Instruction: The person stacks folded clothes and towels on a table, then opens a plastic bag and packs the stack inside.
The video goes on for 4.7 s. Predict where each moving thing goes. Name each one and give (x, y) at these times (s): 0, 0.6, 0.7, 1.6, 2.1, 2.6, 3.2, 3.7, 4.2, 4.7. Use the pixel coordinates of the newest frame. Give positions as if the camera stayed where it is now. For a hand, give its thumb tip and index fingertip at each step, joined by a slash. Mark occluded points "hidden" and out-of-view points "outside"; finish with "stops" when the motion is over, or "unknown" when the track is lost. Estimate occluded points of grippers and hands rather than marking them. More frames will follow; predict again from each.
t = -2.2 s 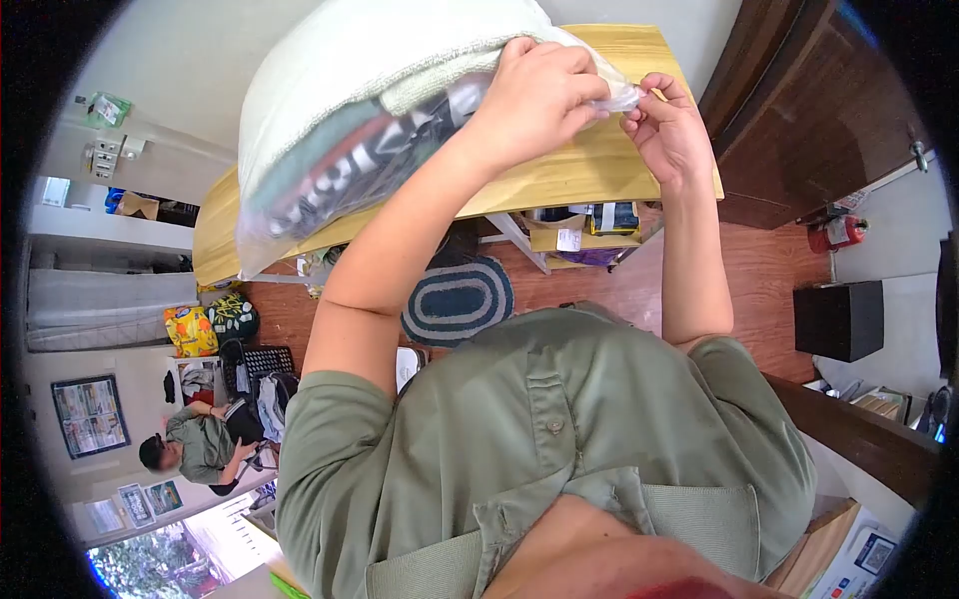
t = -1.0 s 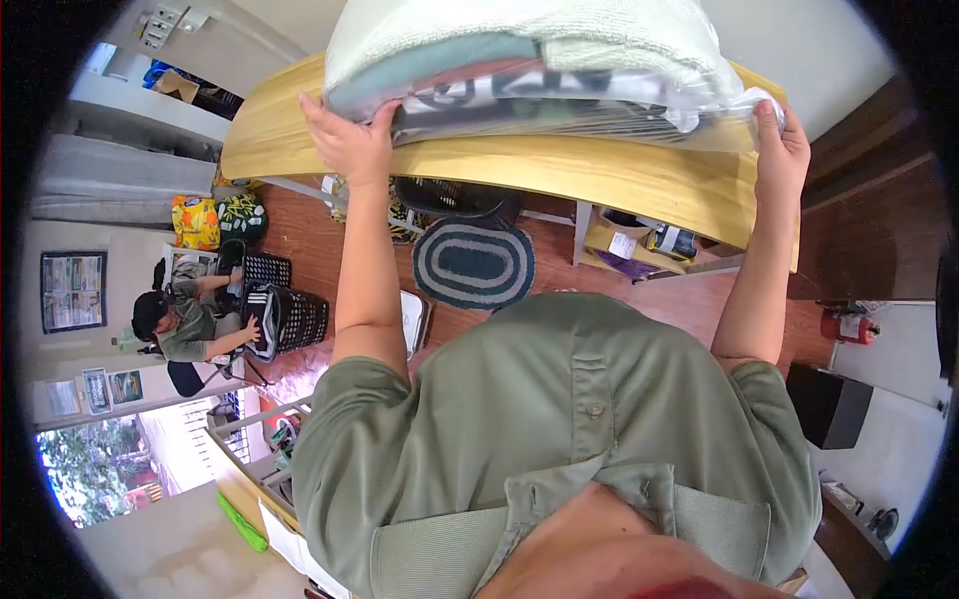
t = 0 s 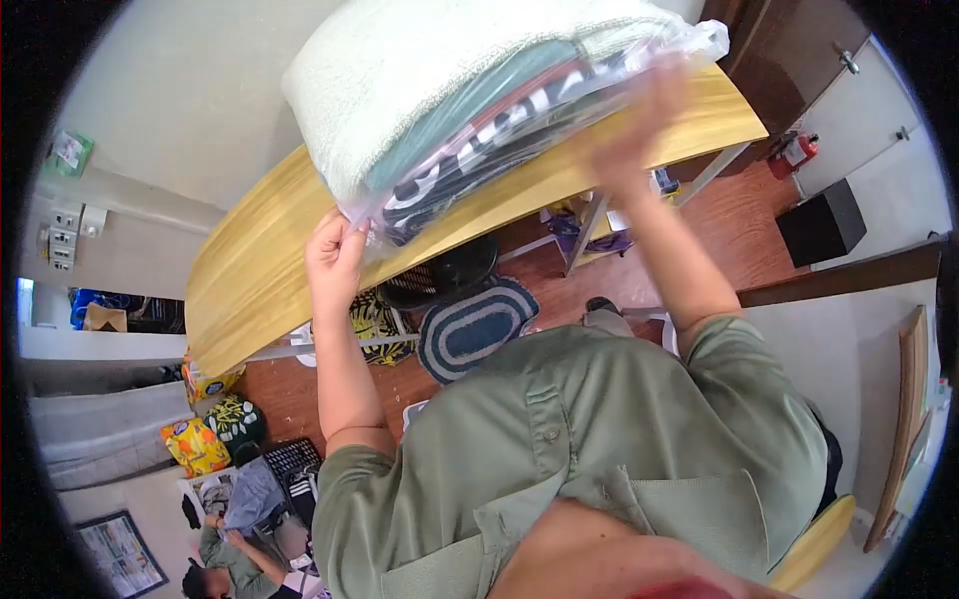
clear plastic bag of folded clothes and towels: (479, 93) (425, 120) (413, 139) (419, 131) (418, 125) (444, 148) (435, 151) (436, 150) (435, 123) (395, 143)
left hand: (365, 224)/(368, 223) (346, 243)/(348, 252) (334, 241)/(339, 242) (324, 217)/(329, 222) (362, 201)/(368, 209) (410, 246)/(404, 236) (394, 256)/(387, 254) (399, 260)/(390, 255) (398, 232)/(376, 225) (392, 222)/(380, 219)
right hand: (615, 110)/(659, 84) (521, 198)/(517, 170) (439, 285)/(425, 252) (354, 274)/(356, 214) (392, 267)/(392, 214) (437, 274)/(425, 233) (419, 288)/(415, 231) (399, 295)/(376, 228) (386, 288)/(381, 248) (388, 289)/(369, 246)

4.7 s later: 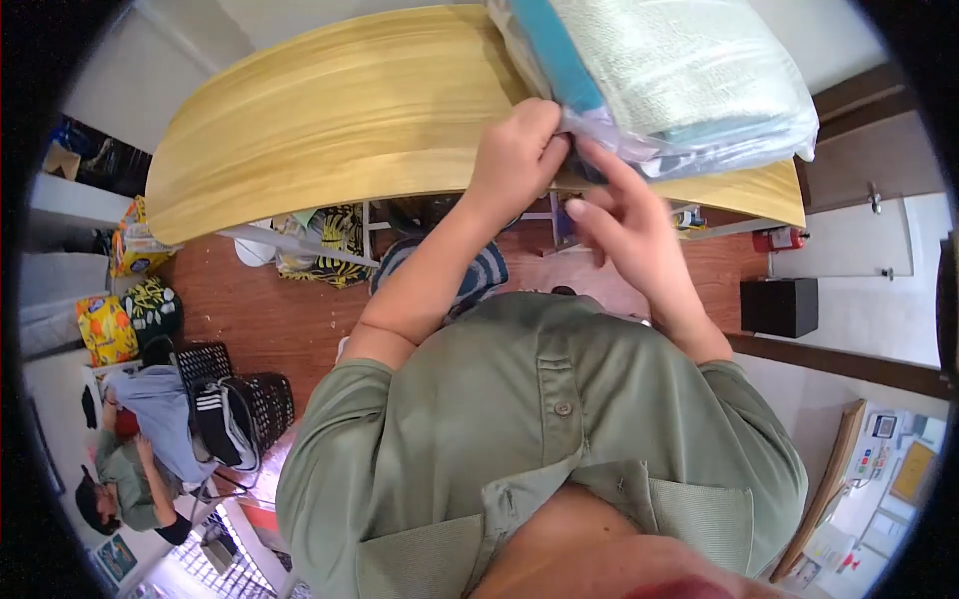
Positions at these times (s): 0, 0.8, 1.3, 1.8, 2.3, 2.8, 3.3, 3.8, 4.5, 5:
clear plastic bag of folded clothes and towels: (662, 82) (635, 36) (641, 56) (668, 97) (683, 126) (676, 126) (674, 131) (707, 134) (699, 133) (712, 119)
left hand: (562, 137)/(551, 127) (571, 137)/(554, 119) (569, 150)/(569, 141) (572, 162)/(583, 143) (629, 187)/(637, 160) (634, 181)/(635, 149) (621, 190)/(626, 163) (629, 193)/(641, 170) (635, 190)/(640, 164) (633, 189)/(647, 164)
right hand: (583, 207)/(573, 150) (588, 134)/(584, 120) (598, 142)/(596, 133) (781, 207)/(770, 184) (706, 218)/(705, 213) (694, 206)/(697, 210) (678, 246)/(682, 251) (658, 197)/(667, 202) (687, 197)/(688, 203) (677, 168)/(681, 180)

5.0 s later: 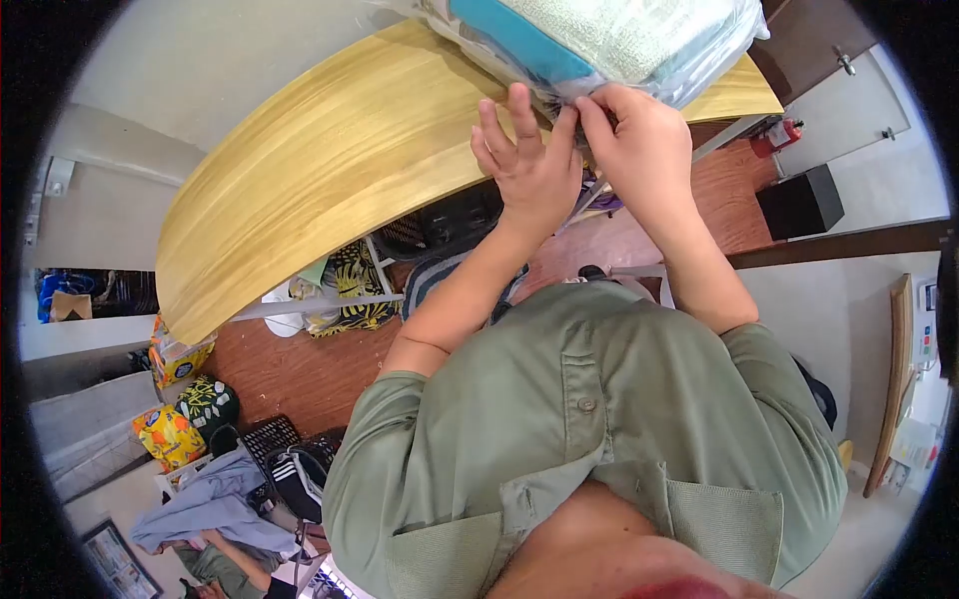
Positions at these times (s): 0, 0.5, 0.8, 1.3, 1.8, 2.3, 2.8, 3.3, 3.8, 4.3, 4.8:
clear plastic bag of folded clothes and towels: (607, 37) (619, 47) (639, 61) (622, 79) (608, 81) (599, 79) (651, 80) (647, 67) (655, 69) (679, 72) (605, 46)
left hand: (569, 142)/(569, 112) (585, 144)/(584, 113) (600, 140)/(596, 121) (584, 136)/(585, 127) (583, 142)/(583, 133) (583, 143)/(585, 133) (612, 160)/(604, 136) (614, 171)/(606, 141) (618, 173)/(624, 140) (641, 188)/(649, 158) (685, 200)/(674, 174)
right hand: (587, 104)/(601, 113) (617, 107)/(638, 87) (681, 117)/(707, 110) (686, 143)/(686, 142) (671, 140)/(672, 142) (682, 153)/(681, 159) (681, 171)/(684, 180) (608, 133)/(622, 141) (636, 137)/(648, 135) (781, 135)/(794, 145) outside

